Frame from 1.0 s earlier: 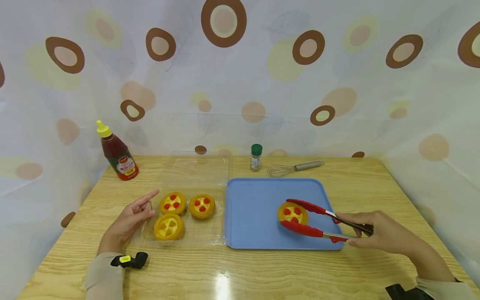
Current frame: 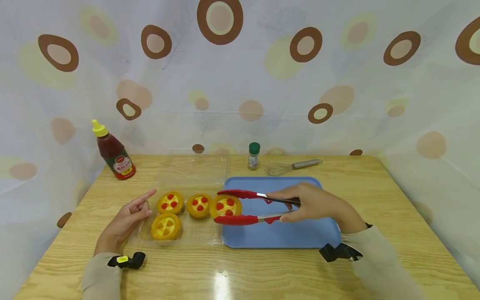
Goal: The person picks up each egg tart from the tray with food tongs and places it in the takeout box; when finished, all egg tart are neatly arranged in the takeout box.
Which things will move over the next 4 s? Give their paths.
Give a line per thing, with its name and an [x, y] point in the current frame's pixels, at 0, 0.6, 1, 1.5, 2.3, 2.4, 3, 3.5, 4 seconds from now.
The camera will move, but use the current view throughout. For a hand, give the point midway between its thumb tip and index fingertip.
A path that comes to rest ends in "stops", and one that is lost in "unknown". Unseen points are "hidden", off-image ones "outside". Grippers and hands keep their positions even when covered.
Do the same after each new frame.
red-tipped metal food tongs: [259, 208] [235, 211] [230, 212] [228, 215] [228, 214] [228, 214] [227, 211] [233, 207] [250, 210]
egg tart with three red berries: [226, 208] [204, 217] [200, 220] [201, 224] stops
right hand: [277, 206] [252, 207] [246, 208] [242, 210] [242, 208] [243, 208] [243, 205] [251, 204] [268, 206]

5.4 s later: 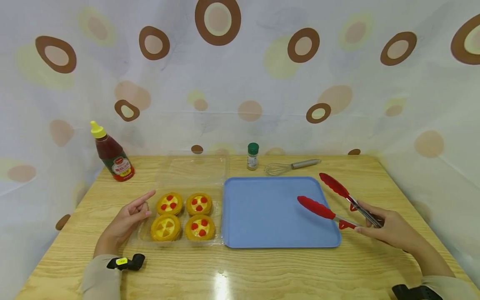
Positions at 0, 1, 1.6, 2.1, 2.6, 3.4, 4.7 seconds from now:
red-tipped metal food tongs: [345, 210] [355, 195] [355, 197] [356, 198] stops
right hand: [357, 211] [359, 194] [359, 194] [356, 197] [339, 184] [256, 168] [240, 152]

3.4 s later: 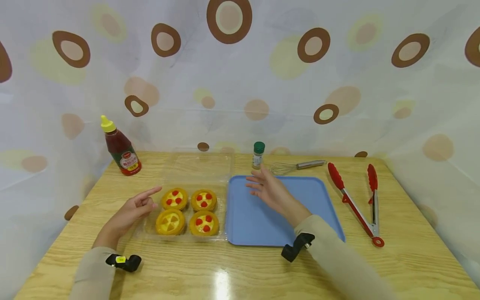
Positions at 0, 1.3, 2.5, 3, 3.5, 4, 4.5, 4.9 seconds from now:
clear plastic hinged takeout box: [188, 211] [188, 210] [187, 212] [187, 210] [189, 201] stops
left hand: [167, 193] [165, 193] [142, 206] [148, 214] [155, 203] [155, 201] [155, 202] [158, 206]
right hand: [261, 167] [246, 150] [235, 218] [232, 224] [232, 212] [231, 210] [230, 212] [232, 204]

